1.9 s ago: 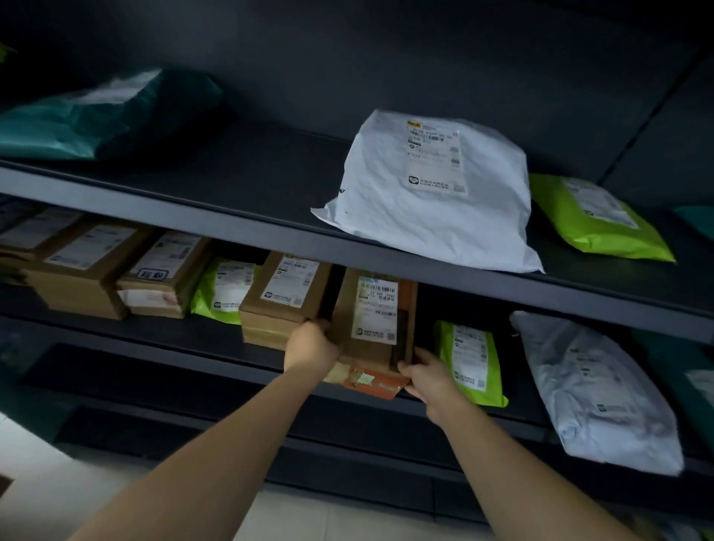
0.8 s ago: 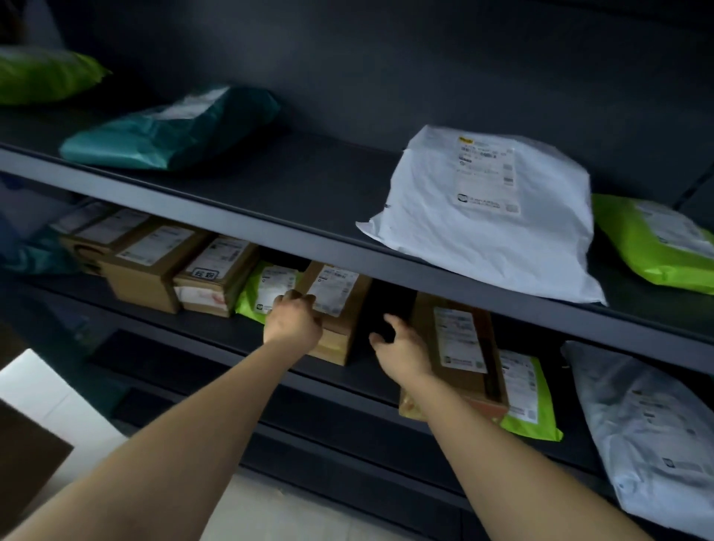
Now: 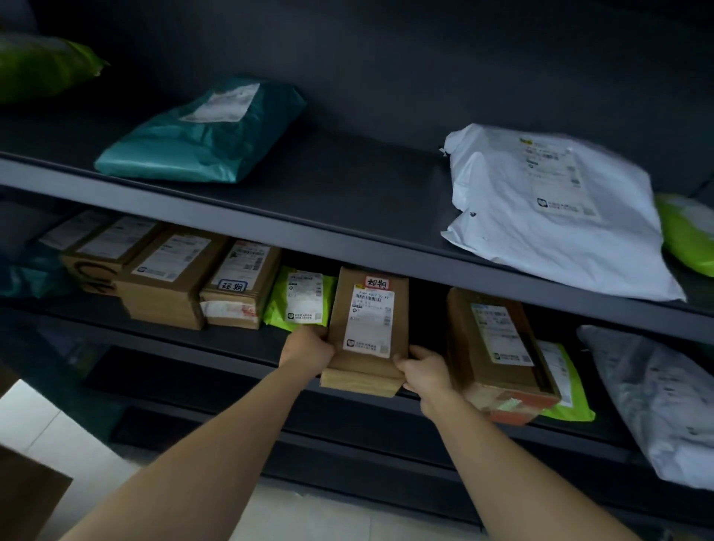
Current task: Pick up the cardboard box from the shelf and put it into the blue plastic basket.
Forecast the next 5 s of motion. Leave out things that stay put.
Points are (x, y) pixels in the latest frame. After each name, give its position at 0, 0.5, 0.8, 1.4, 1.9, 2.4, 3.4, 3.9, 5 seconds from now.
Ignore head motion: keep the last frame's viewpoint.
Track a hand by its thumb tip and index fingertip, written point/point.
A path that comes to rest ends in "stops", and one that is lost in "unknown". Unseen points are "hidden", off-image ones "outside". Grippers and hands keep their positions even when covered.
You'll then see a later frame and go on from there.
cardboard box with red-bordered sticker: (368, 329) (398, 378) (444, 432) outside hidden hidden hidden outside outside
left hand: (335, 343)/(334, 342) (363, 415)/(365, 402) (399, 484)/(395, 449) outside unknown
right hand: (394, 358)/(397, 347) (437, 424)/(446, 395) (493, 502)/(499, 457) outside unknown

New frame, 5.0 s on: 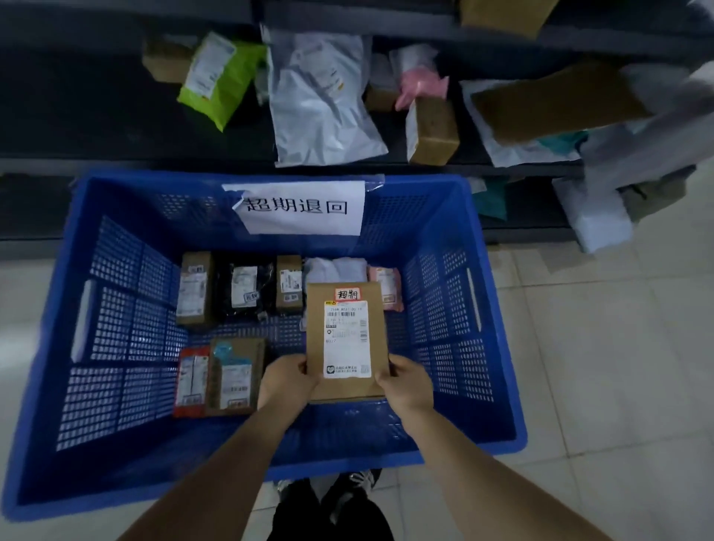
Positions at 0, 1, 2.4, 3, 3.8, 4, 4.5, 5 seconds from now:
cardboard box with red-bordered sticker: (347, 340) (321, 378) (282, 507) hidden hidden hidden hidden hidden
left hand: (313, 374)/(316, 380) (307, 396)/(300, 397) outside unknown
right hand: (377, 365)/(368, 364) (339, 395)/(339, 395) (119, 379)/(113, 334) unknown

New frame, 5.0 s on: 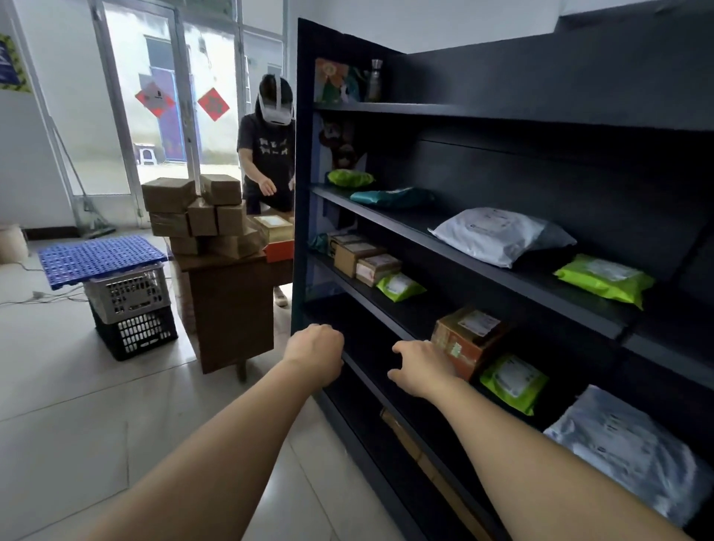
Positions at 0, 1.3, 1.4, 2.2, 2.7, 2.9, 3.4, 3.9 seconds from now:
small lime green mailer bag: (400, 287) (400, 287) (398, 285) (408, 305) stops
small cardboard box with blue-bordered sticker: (377, 268) (377, 268) (377, 268) (377, 268) (377, 268) (377, 265) (380, 273) (385, 282)
left hand: (340, 355)/(335, 350) (377, 279)/(375, 278) (381, 280)/(379, 280) (385, 293)/(385, 297) (393, 291)/(394, 292) (376, 268)/(379, 259) (364, 269)/(372, 260) (366, 270)/(371, 271)
right hand: (389, 368)/(395, 350) (393, 287)/(397, 288) (392, 288)/(396, 288) (406, 308)/(410, 308) (413, 308)/(425, 312) (400, 286)/(410, 288) (375, 268)/(384, 268) (378, 280)/(386, 282)

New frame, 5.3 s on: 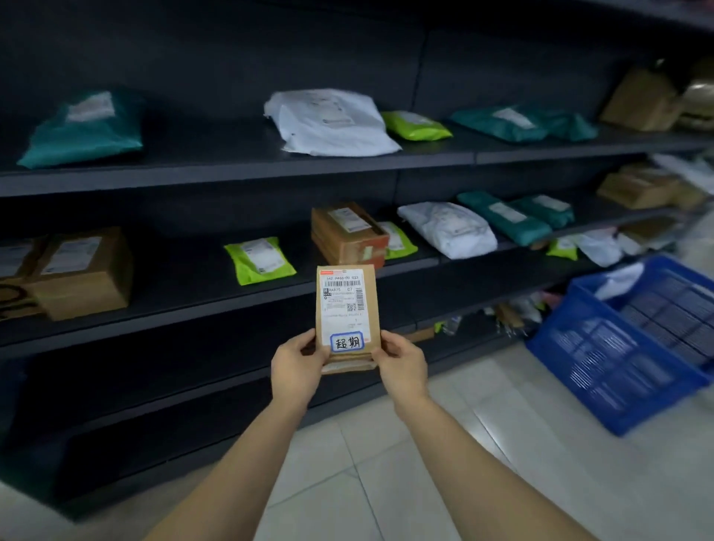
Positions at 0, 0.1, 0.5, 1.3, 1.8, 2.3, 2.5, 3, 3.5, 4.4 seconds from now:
small cardboard box with blue-bordered sticker: (347, 316) (377, 325) (525, 355) outside outside outside outside outside outside outside
left hand: (329, 346)/(320, 328) (358, 353)/(347, 334) (498, 381)/(480, 355) outside outside outside outside outside outside outside
right hand: (373, 348)/(375, 332) (401, 361)/(403, 343) (546, 400)/(543, 379) outside outside outside outside outside outside outside

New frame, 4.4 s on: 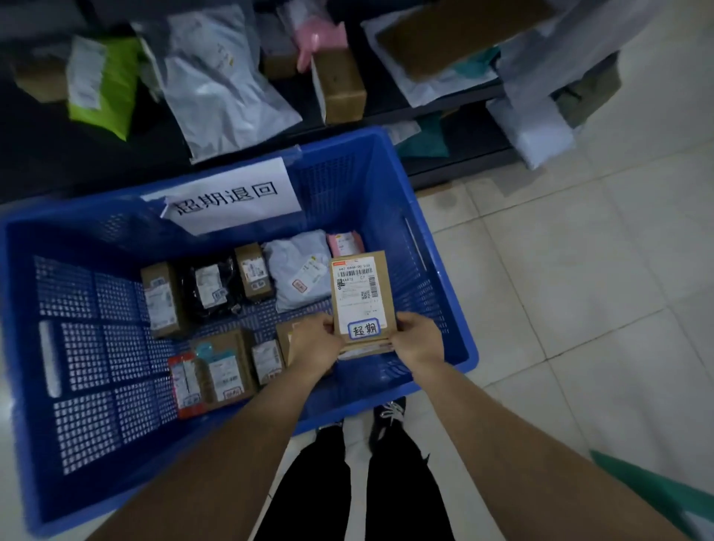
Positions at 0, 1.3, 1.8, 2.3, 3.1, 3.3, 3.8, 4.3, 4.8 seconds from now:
small cardboard box with blue-bordered sticker: (361, 301) (340, 331) (336, 332) (336, 332) (336, 332) hidden hidden hidden hidden
left hand: (347, 334)/(346, 329) (341, 361)/(340, 362) (330, 355)/(330, 358) (289, 331)/(281, 329) (74, 393)/(65, 382) outside unknown
right hand: (392, 327)/(381, 327) (355, 350)/(356, 352) (355, 345)/(355, 346) (332, 325)/(326, 307) (166, 317)/(149, 282) (6, 372)/outside unknown

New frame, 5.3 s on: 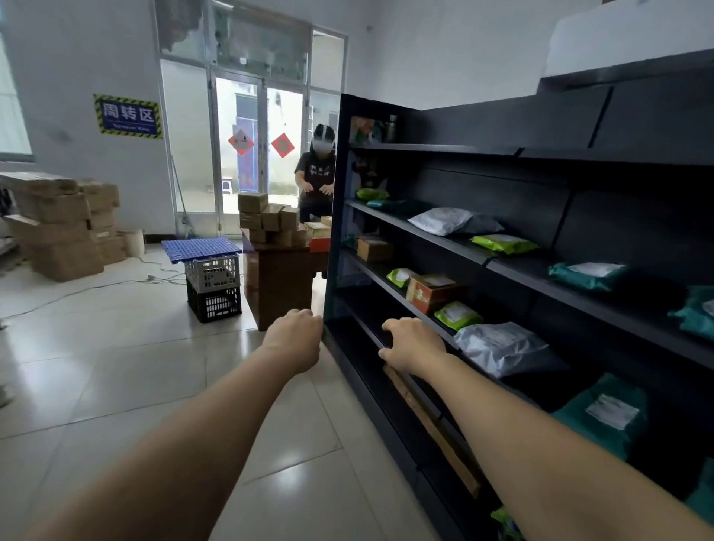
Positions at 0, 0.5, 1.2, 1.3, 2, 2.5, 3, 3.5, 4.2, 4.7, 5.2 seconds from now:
left hand: (310, 335)/(313, 330) (302, 278)/(305, 275) (333, 254)/(332, 252) (334, 252)/(332, 250) (338, 237)/(339, 235) (350, 236)/(352, 236) (360, 240)/(362, 240) (359, 245)/(362, 248) (365, 249)/(367, 251) (361, 238)/(365, 238) (357, 238)/(357, 241)
right hand: (379, 349)/(383, 322) (347, 292)/(352, 279) (363, 259)/(368, 254) (361, 257)/(366, 252) (357, 241)/(363, 240) (369, 241)/(374, 241) (369, 246)/(377, 249) (370, 249)/(379, 254) (375, 254)/(383, 258) (369, 239)/(377, 239) (361, 237)/(371, 241)

